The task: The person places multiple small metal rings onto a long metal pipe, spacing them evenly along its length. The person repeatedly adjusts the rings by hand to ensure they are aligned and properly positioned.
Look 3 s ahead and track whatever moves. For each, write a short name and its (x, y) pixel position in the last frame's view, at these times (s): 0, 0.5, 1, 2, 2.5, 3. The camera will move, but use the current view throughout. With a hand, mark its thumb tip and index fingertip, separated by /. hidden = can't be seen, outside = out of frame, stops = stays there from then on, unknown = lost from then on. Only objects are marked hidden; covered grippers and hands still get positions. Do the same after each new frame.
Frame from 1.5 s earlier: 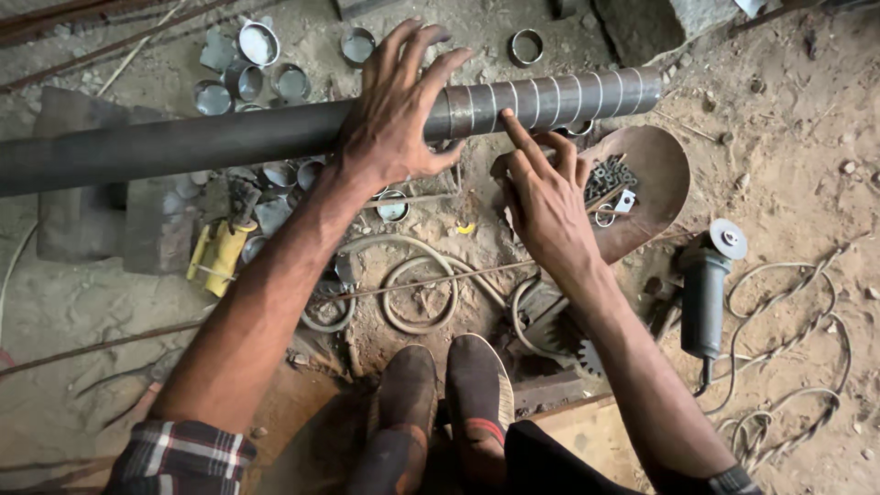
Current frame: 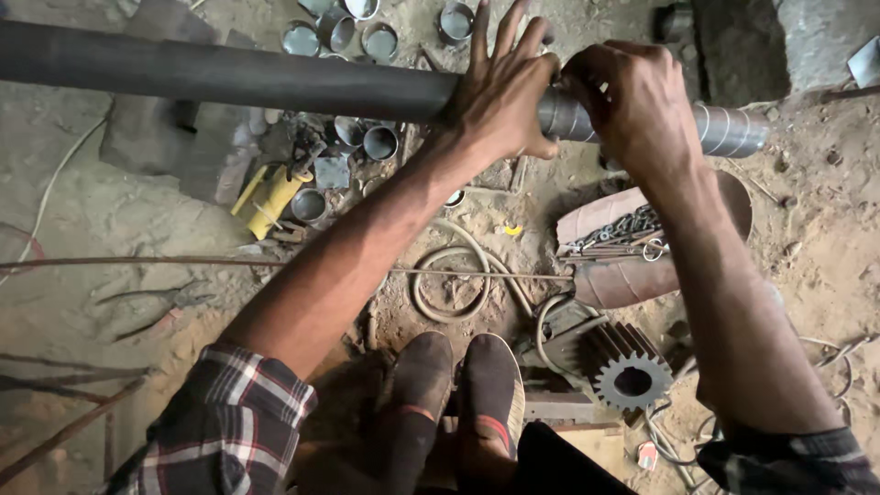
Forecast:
left hand: (547, 152)/(536, 71) (549, 156)/(540, 71) (547, 150)/(537, 71) (553, 153)/(558, 48) (548, 155)/(551, 53) (552, 149)/(549, 49)
right hand: (575, 71)/(575, 72) (571, 72)/(575, 65) (573, 78)/(567, 70) (580, 96)/(579, 92) (576, 89)/(572, 87) (591, 84)/(571, 75)

